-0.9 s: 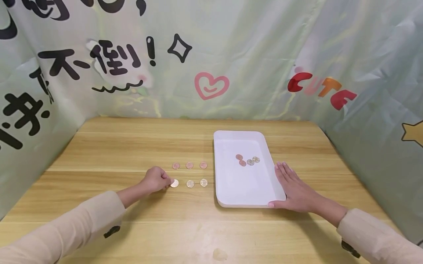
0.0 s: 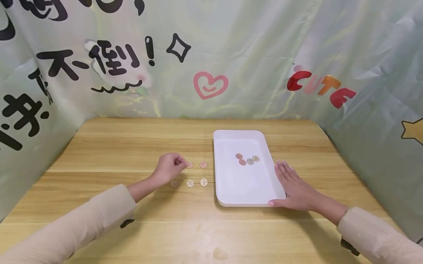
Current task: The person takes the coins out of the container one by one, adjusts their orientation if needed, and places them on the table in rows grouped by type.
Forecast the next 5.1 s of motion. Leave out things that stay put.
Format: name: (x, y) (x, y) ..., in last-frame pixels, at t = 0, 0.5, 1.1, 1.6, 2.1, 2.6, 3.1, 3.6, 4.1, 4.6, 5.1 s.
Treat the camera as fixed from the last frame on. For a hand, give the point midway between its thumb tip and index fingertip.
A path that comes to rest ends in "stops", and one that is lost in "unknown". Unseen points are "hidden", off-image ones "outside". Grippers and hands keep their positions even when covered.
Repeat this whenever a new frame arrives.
copper coin: (242, 161) (242, 161) (242, 161) (242, 161) (243, 163) (243, 165) (239, 158) (222, 155) (203, 155) (185, 157) (167, 162)
left hand: (190, 166) (223, 158) (247, 156) (248, 161) (247, 163) (246, 163) (241, 157) (224, 154) (204, 155) (185, 158) (166, 162)

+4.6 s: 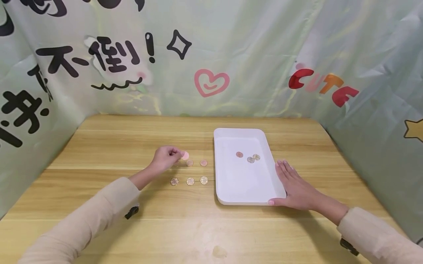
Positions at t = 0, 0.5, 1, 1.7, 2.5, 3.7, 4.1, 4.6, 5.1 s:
copper coin: (185, 155) (167, 160) (163, 163) stops
left hand: (185, 156) (166, 160) (163, 164) (165, 158) (186, 150) (228, 140) (247, 133) (266, 130) (262, 150)

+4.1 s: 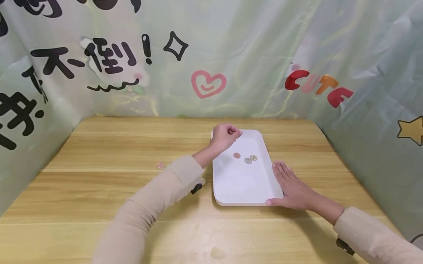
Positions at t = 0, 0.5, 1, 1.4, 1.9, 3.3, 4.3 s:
gold coin: (248, 161) (248, 161) (248, 161) (249, 160) (249, 161) (251, 151) (224, 156)
left hand: (244, 134) (263, 131) (259, 150) (253, 159) (250, 160) (252, 152) (225, 156)

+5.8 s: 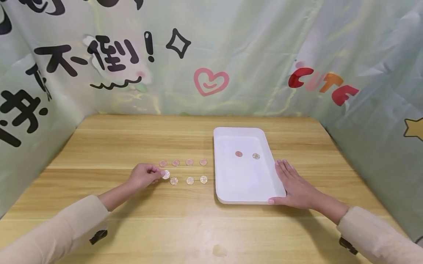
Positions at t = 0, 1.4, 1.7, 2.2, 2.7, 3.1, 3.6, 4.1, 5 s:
left hand: (165, 177) (159, 182) (164, 171) (183, 159) (202, 151) (216, 143) (238, 129) (266, 126) (262, 151)

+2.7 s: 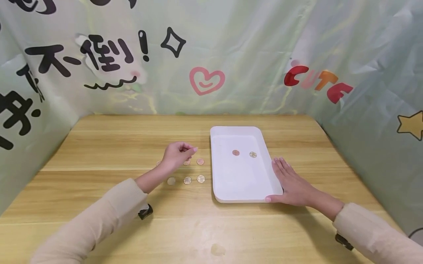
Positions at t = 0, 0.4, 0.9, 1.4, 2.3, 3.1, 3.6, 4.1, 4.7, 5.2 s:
gold coin: (253, 155) (253, 155) (253, 155) (253, 155) (253, 155) (254, 155) (256, 152) (254, 141) (247, 142) (237, 145)
left hand: (198, 151) (213, 142) (234, 128) (263, 124) (259, 150) (257, 155) (258, 151) (255, 142) (249, 143) (238, 147)

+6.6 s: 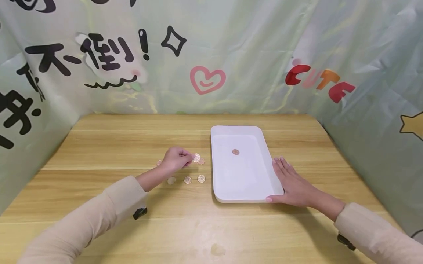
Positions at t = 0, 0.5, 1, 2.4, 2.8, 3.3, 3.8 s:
gold coin: (196, 158) (180, 163) (162, 167) (140, 182) stops
left hand: (196, 159) (180, 164) (161, 170) (139, 185) (141, 181) (166, 171) (187, 163)

